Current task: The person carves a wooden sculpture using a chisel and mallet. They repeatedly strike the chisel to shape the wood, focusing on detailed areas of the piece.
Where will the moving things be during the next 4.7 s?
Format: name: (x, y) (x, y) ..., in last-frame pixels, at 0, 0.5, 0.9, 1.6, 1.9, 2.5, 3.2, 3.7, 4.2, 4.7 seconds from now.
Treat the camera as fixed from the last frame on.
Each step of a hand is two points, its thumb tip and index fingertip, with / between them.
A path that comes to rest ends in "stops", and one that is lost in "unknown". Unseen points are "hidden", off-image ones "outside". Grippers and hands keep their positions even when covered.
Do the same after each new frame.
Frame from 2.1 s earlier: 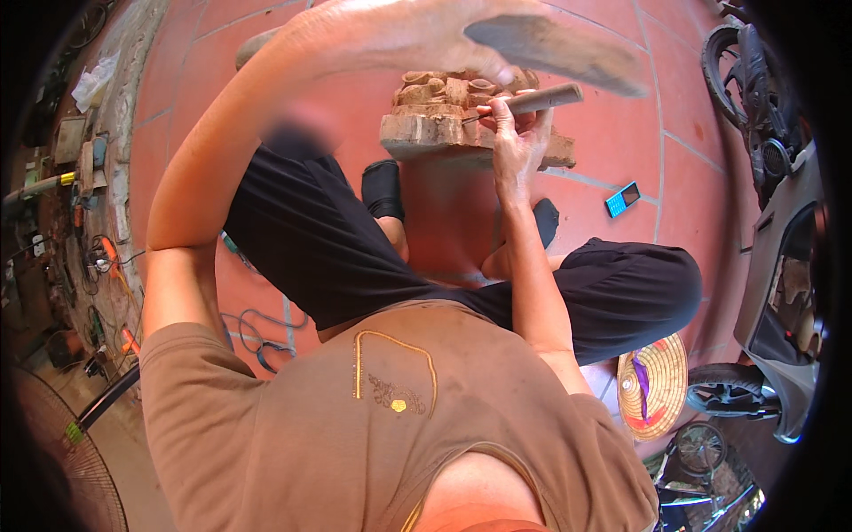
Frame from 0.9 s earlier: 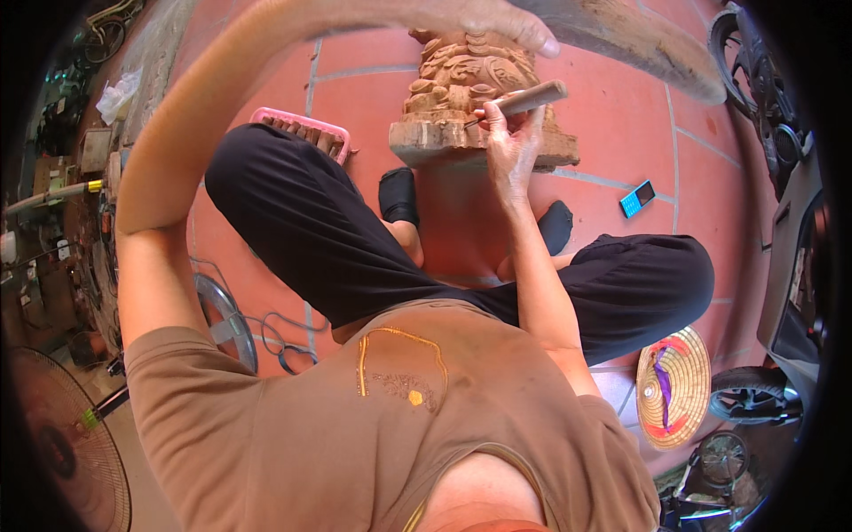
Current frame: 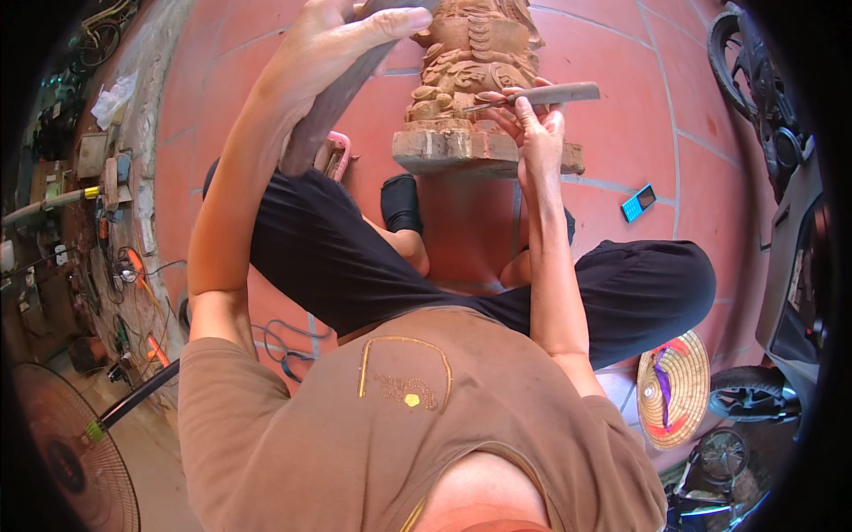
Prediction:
long wooden mallet: (357, 64) (332, 43) (340, 35) (400, 58) (354, 42) (329, 35) (383, 42) (345, 50) (339, 49) (377, 56)
narrow wood-handled chisel: (535, 96) (501, 92) (470, 89) (468, 92) (526, 85) (473, 89) (463, 91) (525, 83) (482, 87) (463, 91)
left hand: (432, 25)/outside (364, 62)/(352, 20) (388, 44)/outside (366, 98)/(364, 44) (348, 80)/(337, 37) (368, 32)/outside (362, 78)/(357, 33) (329, 81)/(322, 40) (342, 70)/(328, 21) (342, 92)/(339, 52)
right hand: (520, 96)/(532, 82) (473, 101)/(491, 84) (445, 110)/(461, 87) (443, 112)/(454, 92) (492, 93)/(502, 79) (446, 108)/(458, 90) (438, 112)/(452, 98) (499, 83)/(510, 76) (455, 104)/(461, 87) (439, 108)/(450, 94)

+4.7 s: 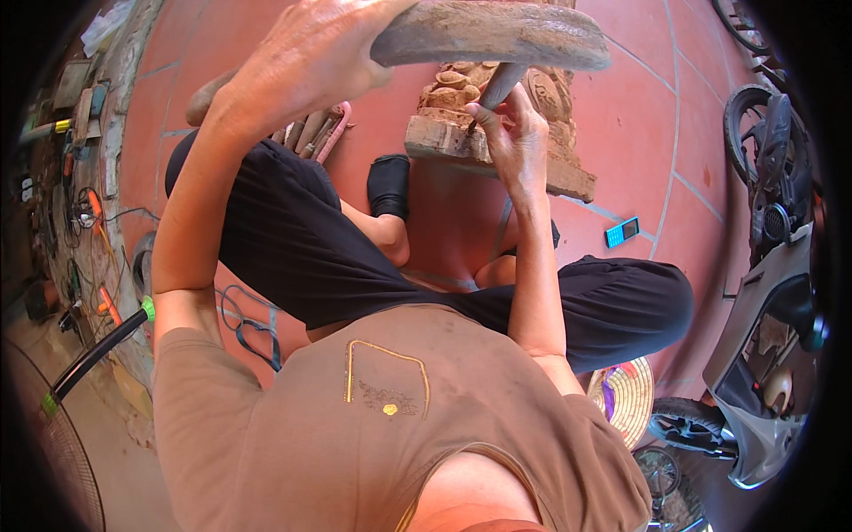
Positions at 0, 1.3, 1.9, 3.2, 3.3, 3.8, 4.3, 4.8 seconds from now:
long wooden mallet: (433, 33) hidden hidden outside outside outside outside outside
narrow wood-handled chisel: (495, 90) (328, 99) (296, 119) hidden hidden hidden hidden hidden
wider wood-handled chisel: hidden hidden hidden (582, 108) (608, 114) (718, 245) (656, 133) (529, 87)
left hand: (378, 62)/(387, 14) (190, 51)/(156, 14) (198, 55)/(169, 13) outside outside (479, 1)/outside outside (457, 11)/outside
right hand: (468, 103)/(483, 91) (307, 115)/(318, 104) (304, 168)/(303, 162) (622, 89)/(586, 70) (645, 107)/(620, 75) (761, 260)/(772, 216) (684, 145)/(678, 84) (513, 99)/(520, 73)

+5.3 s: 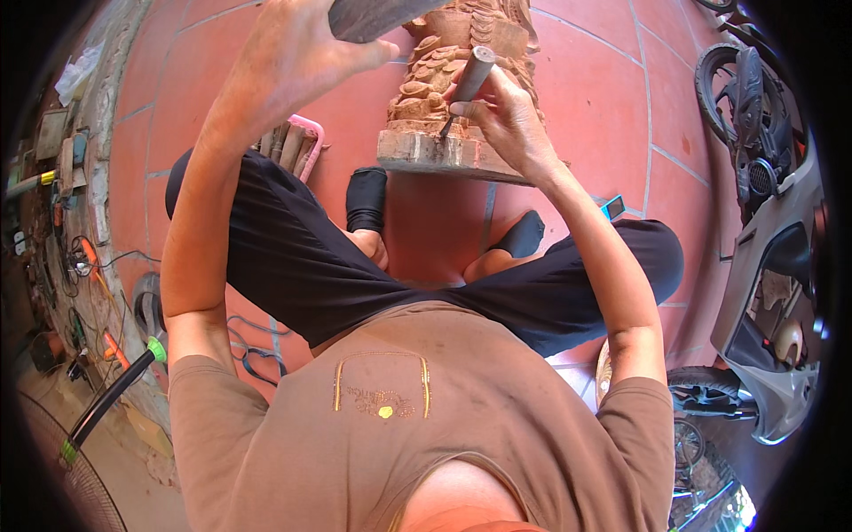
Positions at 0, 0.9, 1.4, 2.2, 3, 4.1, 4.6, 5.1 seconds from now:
long wooden mallet: (370, 15) (406, 43) (391, 47) (400, 52) (353, 27) (329, 36) (383, 48) (339, 34)
wider wood-handled chisel: (465, 90) (452, 97) (474, 90) (438, 100) (462, 76) (440, 99) (439, 100) (472, 70)
left hand: (386, 43)/outside (372, 88)/(384, 15) (339, 85)/(356, 27) (345, 87)/(364, 30) (337, 75)/(334, 10) (349, 67)/outside (345, 88)/(353, 21) (327, 68)/(322, 6)
right hand: (454, 106)/(454, 80) (445, 115)/(444, 94) (460, 95)/(464, 81) (430, 116)/(435, 92) (449, 91)/(451, 76) (432, 112)/(434, 93) (433, 116)/(436, 91) (454, 86)/(457, 72)

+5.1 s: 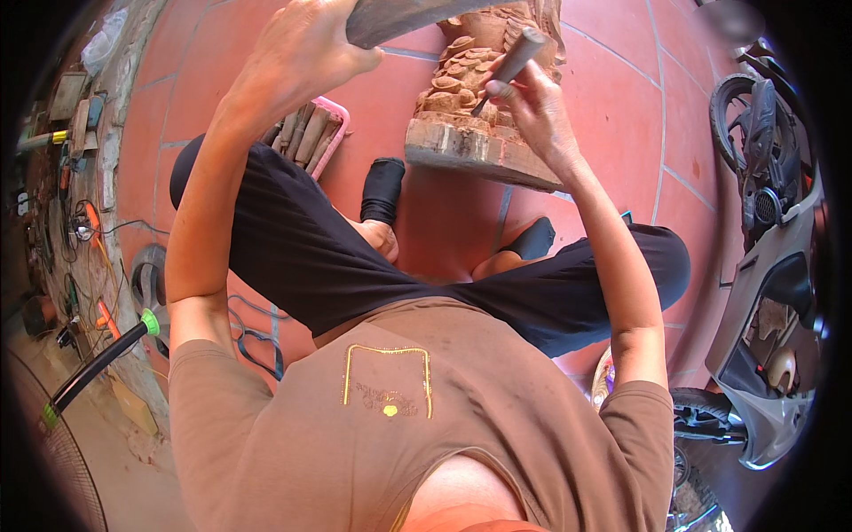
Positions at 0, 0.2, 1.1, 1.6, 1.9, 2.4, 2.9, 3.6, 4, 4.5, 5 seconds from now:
long wooden mallet: (393, 16) (407, 19) (419, 45) (383, 18) (380, 19) (407, 29) (413, 42) (365, 24) (371, 22) (399, 32) (398, 33)
wider wood-handled chisel: (506, 72) (474, 84) (465, 92) (473, 76) (468, 79) (459, 91) (460, 89) (508, 55) (468, 77) (464, 83) (482, 77)
left hand: (376, 46)/outside (381, 54)/outside (369, 66)/(383, 5) (365, 55)/outside (368, 55)/outside (380, 73)/(383, 16) (360, 82)/(375, 26) (353, 57)/outside (370, 56)/outside (361, 76)/(370, 18) (357, 75)/(368, 14)
right hand: (487, 84)/(491, 72) (464, 100)/(467, 83) (454, 102)/(459, 82) (460, 91)/(462, 74) (455, 97)/(458, 78) (453, 105)/(457, 83) (453, 104)/(458, 82) (492, 57)/(494, 50) (458, 90)/(462, 75) (454, 97)/(460, 82) (468, 87)/(477, 74)

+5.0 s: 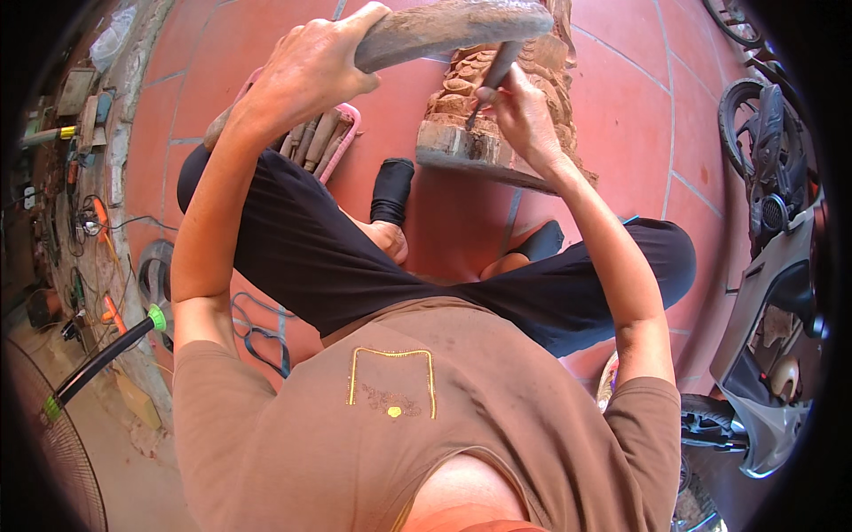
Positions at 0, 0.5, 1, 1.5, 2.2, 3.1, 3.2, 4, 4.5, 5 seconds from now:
long wooden mallet: (410, 35) (407, 27) (418, 38) (422, 36) (415, 11) (420, 23) (424, 24) (482, 1) (495, 45) (486, 27)
wider wood-handled chisel: (493, 80) (489, 80) (472, 86) (496, 83) (491, 91) (522, 87) (541, 91) (528, 94) (508, 100) (514, 96)
left hand: (369, 77)/(380, 15) (378, 69)/(382, 6) (375, 77)/(388, 10) (374, 75)/(389, 19) (434, 46)/outside (378, 62)/(388, 3) (386, 63)/(395, 2) (518, 35)/outside (451, 71)/(473, 15) (446, 53)/outside
right hand: (479, 89)/(488, 76) (473, 89)/(476, 76) (465, 103)/(470, 80) (482, 95)/(491, 82) (484, 106)/(486, 76) (515, 102)/(522, 84) (531, 101)/(533, 89) (518, 107)/(514, 92) (515, 119)/(503, 98) (500, 111)/(503, 99)

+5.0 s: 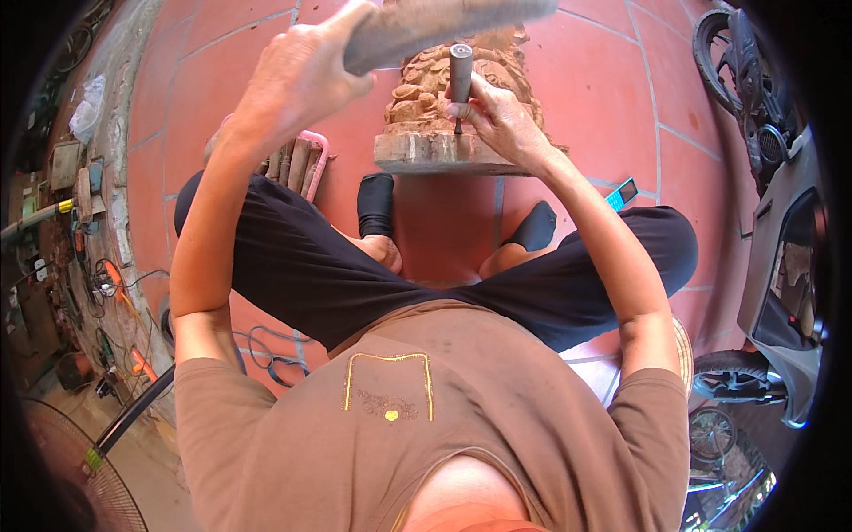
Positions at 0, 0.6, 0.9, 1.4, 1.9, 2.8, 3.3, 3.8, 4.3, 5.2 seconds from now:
long wooden mallet: (399, 31) (391, 28) (405, 28) (406, 31) (383, 28) (425, 32) (416, 29) outside (449, 15) (443, 17)
wider wood-handled chisel: (459, 88) (502, 66) (483, 81) (476, 86) (472, 88) (501, 89) (485, 93) (482, 98) (480, 94) (526, 83)
left hand: (369, 68)/(368, 7) (361, 72)/(356, 15) (373, 73)/(361, 20) (401, 73)/(392, 8) (396, 65)/(382, 2) (404, 72)/(396, 14) (423, 71)/outside (420, 55)/outside (422, 84)/(405, 18) (417, 73)/(400, 4)
right hand: (448, 107)/(450, 93) (484, 78)/(498, 72) (469, 95)/(475, 89) (461, 104)/(469, 88) (461, 108)/(466, 92) (482, 104)/(485, 89) (474, 113)/(476, 96) (473, 115)/(474, 97) (473, 114)/(476, 94) (509, 89)/(512, 78)

